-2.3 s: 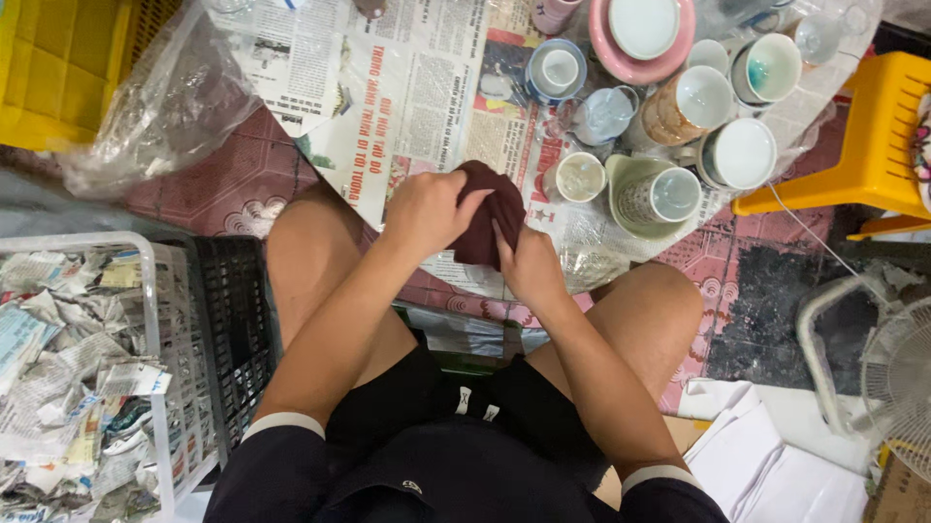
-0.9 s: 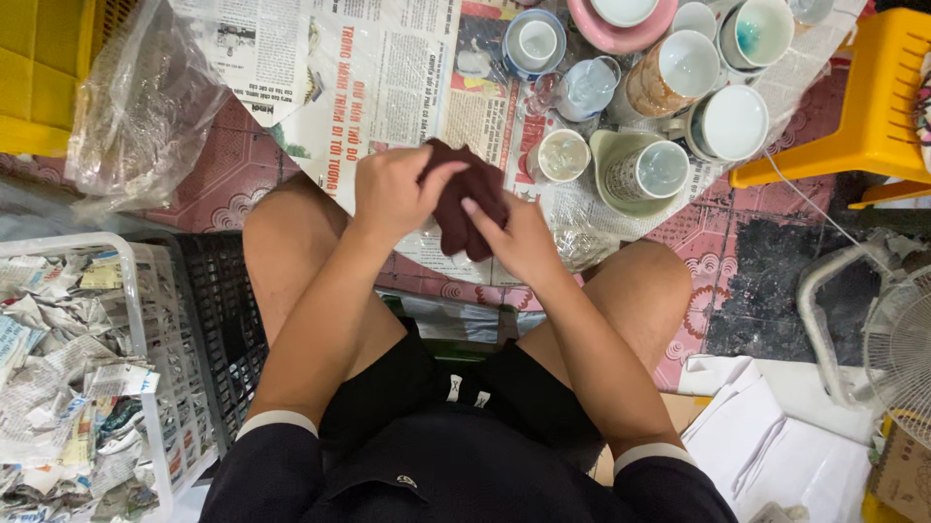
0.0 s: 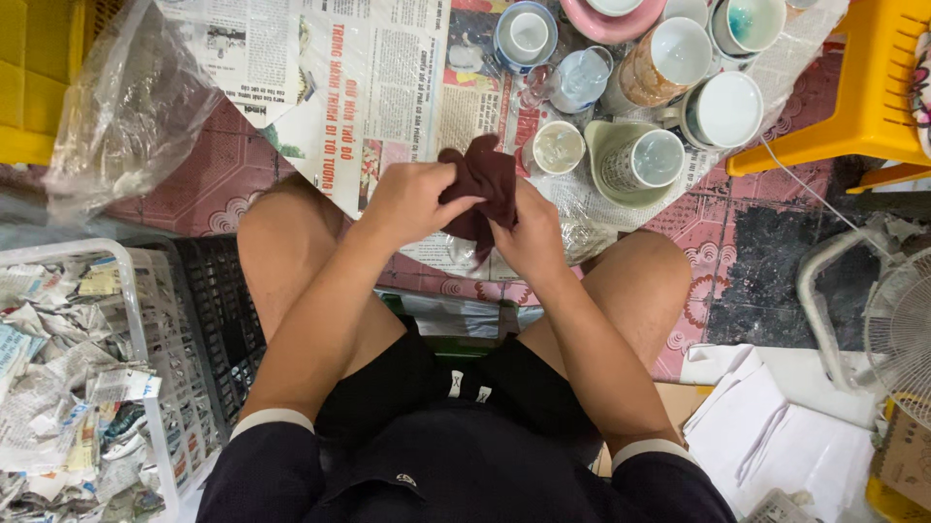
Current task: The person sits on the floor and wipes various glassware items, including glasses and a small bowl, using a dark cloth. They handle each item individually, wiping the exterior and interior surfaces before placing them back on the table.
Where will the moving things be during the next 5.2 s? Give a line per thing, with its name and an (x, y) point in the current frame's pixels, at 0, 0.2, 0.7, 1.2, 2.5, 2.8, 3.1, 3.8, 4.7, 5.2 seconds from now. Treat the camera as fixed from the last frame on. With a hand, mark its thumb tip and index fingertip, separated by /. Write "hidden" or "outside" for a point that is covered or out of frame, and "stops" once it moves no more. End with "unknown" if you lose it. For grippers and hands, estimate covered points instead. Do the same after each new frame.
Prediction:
dark maroon cloth: (480, 189) (471, 193) (491, 153) (462, 139) (495, 168) (494, 156) (493, 186) (484, 173) (459, 196) (466, 160)
left hand: (481, 199)/(444, 190) (472, 188)/(428, 183) (457, 173)/(450, 143) (426, 126)/(419, 105) (489, 179)/(479, 146) (470, 178)/(470, 138) (450, 215)/(468, 181) (454, 177)/(453, 125) (437, 150)/(441, 163) (459, 165)/(457, 126)
right hand: (482, 207)/(489, 179) (477, 206)/(485, 180) (509, 185)/(517, 153) (492, 177)/(505, 147) (512, 168)/(515, 144) (499, 191)/(528, 148) (489, 212)/(492, 191) (488, 198)/(496, 173) (533, 186)/(517, 168) (466, 206)/(499, 140)

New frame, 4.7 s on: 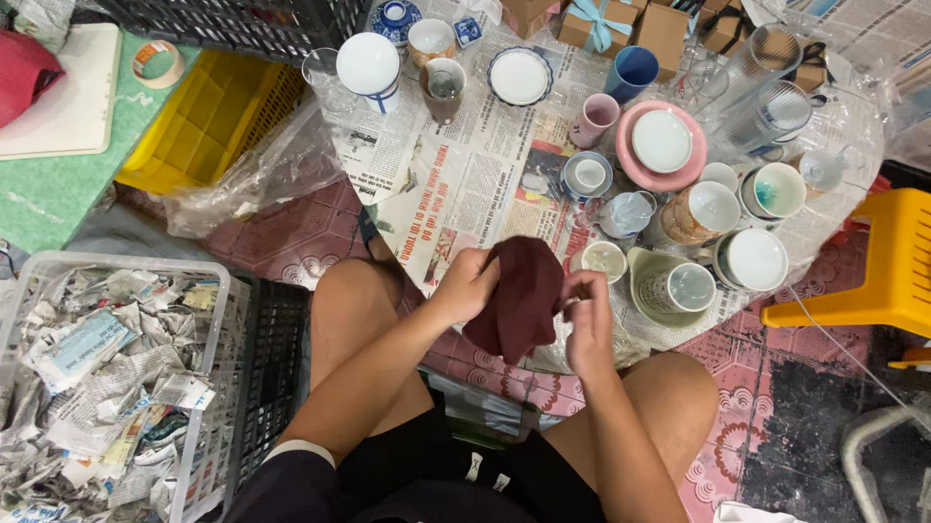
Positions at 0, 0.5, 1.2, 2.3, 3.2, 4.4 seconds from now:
dark maroon cloth: (518, 298) (531, 270) (544, 284) (539, 287) (536, 274) (532, 282)
left hand: (507, 259)/(507, 269) (525, 273)/(528, 243) (529, 286)/(511, 257) (531, 280)/(529, 251) (516, 265)/(519, 241) (525, 278)/(527, 254)
right hand: (585, 299)/(571, 284) (525, 306)/(560, 259) (547, 293)/(549, 290) (526, 308)/(542, 276) (529, 308)/(561, 264) (522, 303)/(518, 287)

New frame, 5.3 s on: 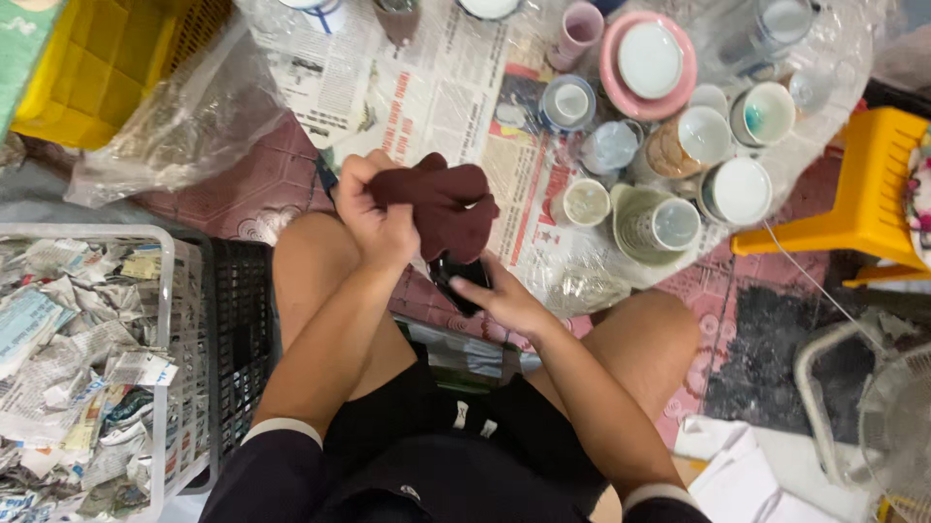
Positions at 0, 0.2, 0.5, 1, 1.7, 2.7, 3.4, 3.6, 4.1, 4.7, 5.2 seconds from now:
dark maroon cloth: (441, 203) (418, 191) (444, 197) (457, 209) (461, 209) (459, 158) (481, 181) (479, 222) (503, 225) (484, 262) (460, 380)
small glossy black dish: (463, 285) (494, 250) (505, 223) (507, 217) (511, 206) stops
small clear stemmed glass: hidden hidden hidden hidden hidden hidden outside (543, 114) (526, 214) (458, 215) (354, 326)
left hand: (409, 182)/(389, 191) (400, 167)/(383, 175) (438, 182)/(407, 191) (463, 199)/(433, 204) (450, 183)/(446, 175) (468, 151)/(458, 136) (491, 184)/(486, 159) (506, 205)/(502, 152) (528, 238)/(528, 231) (447, 223)/(463, 214) (352, 336)/(373, 316)
right hand: (456, 280)/(463, 252) (503, 245)/(500, 237) (512, 219)/(517, 223) (485, 241)/(538, 197) (489, 247)/(499, 217) outside outside (573, 122)/(592, 100) (556, 219)/(554, 177) (514, 241)/(524, 247) (511, 345)/(486, 334)

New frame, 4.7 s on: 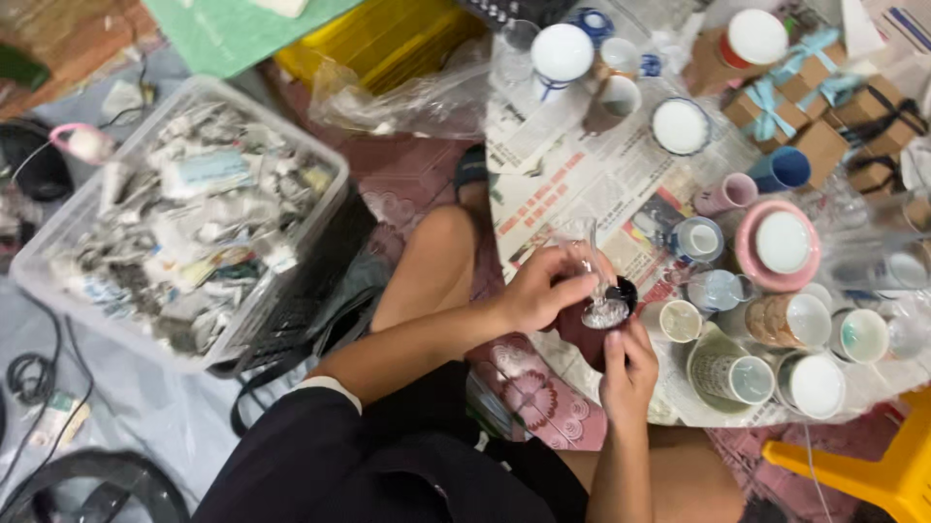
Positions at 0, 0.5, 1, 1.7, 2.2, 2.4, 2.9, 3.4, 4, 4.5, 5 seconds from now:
dark maroon cloth: (585, 334) (498, 427) (578, 407) (513, 433) (570, 451) (566, 452) (588, 456) (487, 441) (517, 435) (580, 400) (585, 360)
small clear stemmed glass: (599, 283) (477, 319) (481, 339) (517, 398) (544, 444) (541, 448) (545, 457) hidden hidden hidden hidden
left hand: (590, 283)/(602, 285) (474, 325)/(493, 320) (480, 342)/(502, 340) (545, 464)/(575, 453) (537, 498)/(542, 470) (535, 502)/(538, 473) (545, 506)/(536, 479) (529, 473)/(551, 447) (518, 432)/(569, 446) (569, 399)/(594, 385) (556, 375)/(572, 351)
right hand: (610, 334)/(612, 344) (562, 421)/(542, 399) (662, 423)/(652, 393) (573, 425)/(580, 398) (562, 429)/(549, 399) (547, 434)/(533, 403) (611, 467)/(586, 412) (492, 504)/(528, 442) (553, 444)/(539, 392) (602, 418)/(625, 388) (618, 386)/(632, 348)

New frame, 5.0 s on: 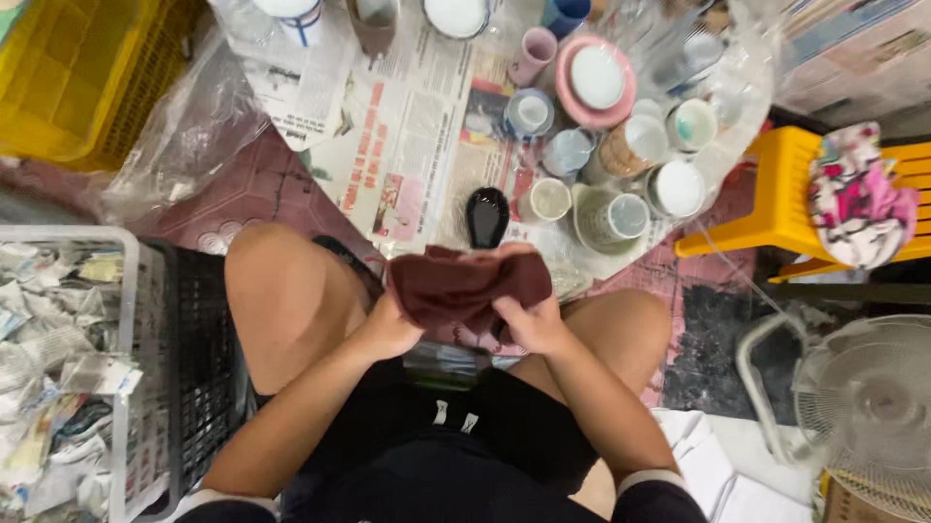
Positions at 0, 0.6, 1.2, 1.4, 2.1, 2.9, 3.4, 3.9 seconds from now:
dark maroon cloth: (465, 288) (500, 249) (517, 246) (516, 243) (520, 283) (521, 277) (519, 274) (522, 268)
left hand: (453, 312)/(457, 281) (488, 274)/(499, 251) (507, 261)/(511, 224) (508, 266)/(508, 225) (488, 290)/(499, 294) (506, 274)/(525, 275) (501, 274)/(521, 269) (506, 274)/(513, 266)
right hand: (495, 301)/(496, 256) (524, 240)/(530, 211) (561, 239)/(542, 208) (572, 241)/(552, 213) (564, 268)/(548, 276) (558, 279)/(530, 268) (521, 296)/(512, 264) (555, 268)/(525, 252)

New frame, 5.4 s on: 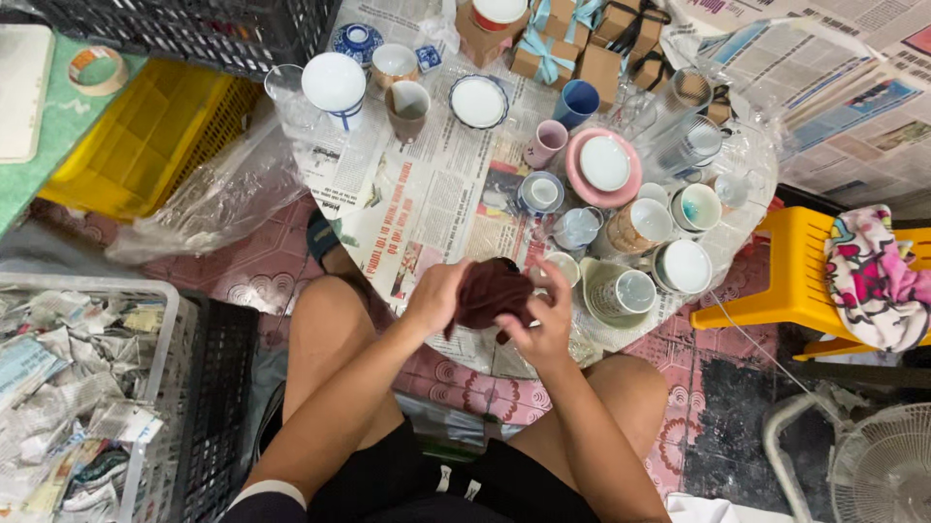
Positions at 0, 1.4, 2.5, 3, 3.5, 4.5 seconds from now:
dark maroon cloth: (492, 295) (521, 298) (524, 293) (526, 305) (533, 310) (516, 312)
small clear stemmed glass: hidden (472, 300) (483, 298) (478, 315) (485, 314) hidden
left hand: (466, 266)/(483, 269) (477, 271)/(478, 302) (478, 271)/(503, 293) (479, 291)/(496, 314) (501, 335)/(498, 302) (507, 343)/(511, 320)
right hand: (495, 315)/(519, 300) (539, 299)/(533, 285) (536, 290)/(537, 280) (535, 304)/(537, 297) (544, 301)/(543, 297) (517, 291)/(513, 290)

